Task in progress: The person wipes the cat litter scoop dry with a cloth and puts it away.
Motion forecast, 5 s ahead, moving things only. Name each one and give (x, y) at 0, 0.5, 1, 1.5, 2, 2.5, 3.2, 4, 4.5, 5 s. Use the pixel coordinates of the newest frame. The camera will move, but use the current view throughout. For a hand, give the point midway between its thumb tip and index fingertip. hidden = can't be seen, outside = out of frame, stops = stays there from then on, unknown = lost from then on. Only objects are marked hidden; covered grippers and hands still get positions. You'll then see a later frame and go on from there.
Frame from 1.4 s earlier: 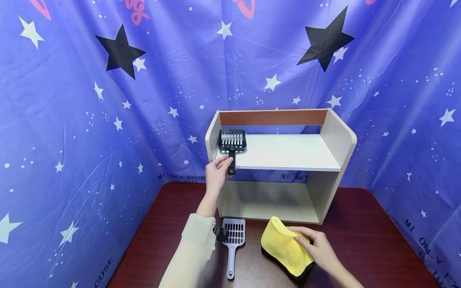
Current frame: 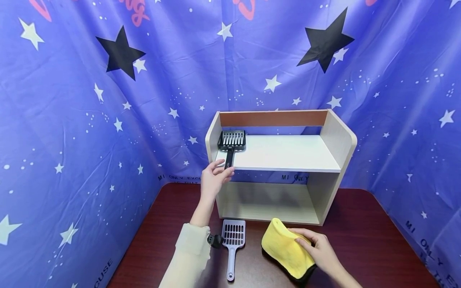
lavender litter scoop: (233, 241) (233, 241) (233, 241) (233, 241) (233, 241) (232, 241) (238, 235) (251, 232) (255, 235) (260, 235)
yellow and black cloth: (288, 250) (289, 250) (289, 250) (289, 250) (287, 250) (286, 250) (285, 250) (280, 252) (277, 243) (277, 242)
left hand: (232, 164) (230, 172) (222, 195) (221, 224) (227, 249) (235, 259) (230, 249) (239, 242) (244, 244) (250, 243)
right hand: (296, 236) (296, 235) (296, 235) (296, 235) (295, 234) (294, 235) (292, 235) (277, 232) (277, 221) (278, 219)

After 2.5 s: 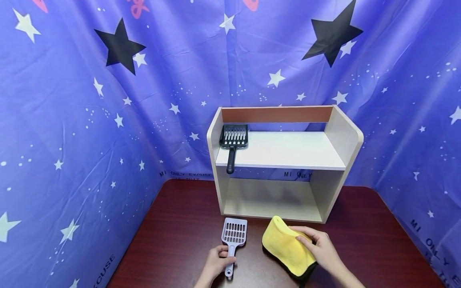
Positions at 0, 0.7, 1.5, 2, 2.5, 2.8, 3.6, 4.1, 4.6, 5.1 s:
lavender litter scoop: (233, 239) (239, 233) (253, 231) (257, 234) (262, 234) (263, 234) (262, 233) (259, 232) stops
yellow and black cloth: (289, 249) (287, 249) (282, 252) (279, 242) (280, 241) (280, 239) (283, 237) (284, 234) (277, 233) (274, 234)
left hand: (236, 256) (232, 247) (241, 240) (246, 242) (252, 241) (254, 241) (252, 241) (247, 241) (246, 238) (250, 238)
right hand: (297, 234) (295, 234) (279, 231) (280, 219) (281, 218) (283, 216) (288, 214) (293, 213) (284, 215) (278, 217)

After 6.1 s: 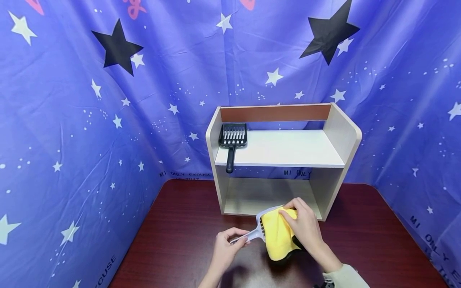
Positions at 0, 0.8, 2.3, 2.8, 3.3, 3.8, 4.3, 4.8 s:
lavender litter scoop: (262, 230) (259, 229) (258, 233) (264, 237) (264, 238) (260, 238) (255, 233) (249, 228)
yellow and black cloth: (281, 234) (287, 230) (294, 219) (278, 223) (274, 227) (276, 230) (283, 230) (286, 230)
left hand: (251, 238) (247, 238) (238, 238) (243, 240) (242, 239) (239, 239) (233, 236) (229, 233)
right hand: (287, 212) (295, 209) (300, 206) (281, 214) (275, 223) (277, 224) (283, 222) (288, 220)

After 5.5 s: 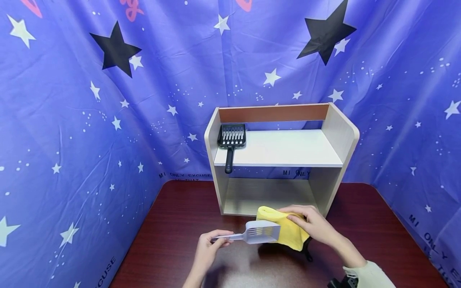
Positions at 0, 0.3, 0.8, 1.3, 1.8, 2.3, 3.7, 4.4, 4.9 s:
lavender litter scoop: (254, 234) (259, 236) (261, 238) (260, 238) (260, 237) (256, 235) (246, 227) (248, 215) (250, 214)
yellow and black cloth: (285, 229) (279, 227) (272, 227) (271, 230) (273, 231) (278, 231) (288, 234) (284, 226) (279, 215)
right hand: (286, 215) (280, 215) (273, 218) (271, 224) (274, 226) (278, 224) (292, 219) (290, 215) (290, 209)

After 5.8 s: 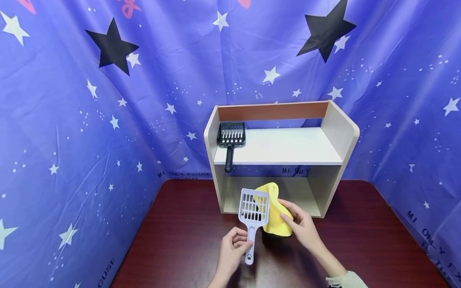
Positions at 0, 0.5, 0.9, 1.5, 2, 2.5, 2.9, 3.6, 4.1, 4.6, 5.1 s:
yellow and black cloth: (274, 211) (274, 217) (273, 223) (268, 229) (266, 236) (269, 238) (274, 231) (279, 212) (279, 216) (279, 221) (277, 228)
right hand: (283, 209) (282, 215) (281, 222) (276, 228) (270, 232) (274, 231) (282, 223) (287, 207) (287, 210) (286, 216) (284, 222)

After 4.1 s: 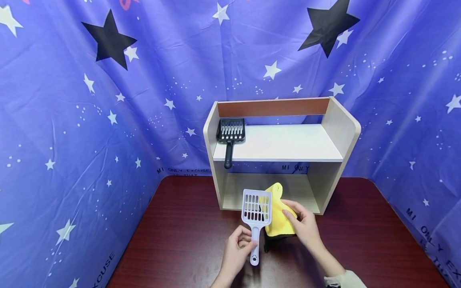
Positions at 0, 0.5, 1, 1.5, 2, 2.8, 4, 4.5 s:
lavender litter scoop: (256, 217) (256, 216) (255, 214) (254, 211) (255, 210) (255, 188) (257, 147) (259, 143)
yellow and black cloth: (279, 213) (279, 218) (277, 225) (274, 231) (273, 237) (278, 248) (293, 245) (303, 246)
left hand: (259, 242) (259, 239) (258, 237) (257, 235) (258, 234) (258, 212) (263, 161) (264, 154)
right hand: (286, 207) (285, 213) (283, 219) (280, 225) (275, 231) (285, 236) (305, 233) (318, 234)

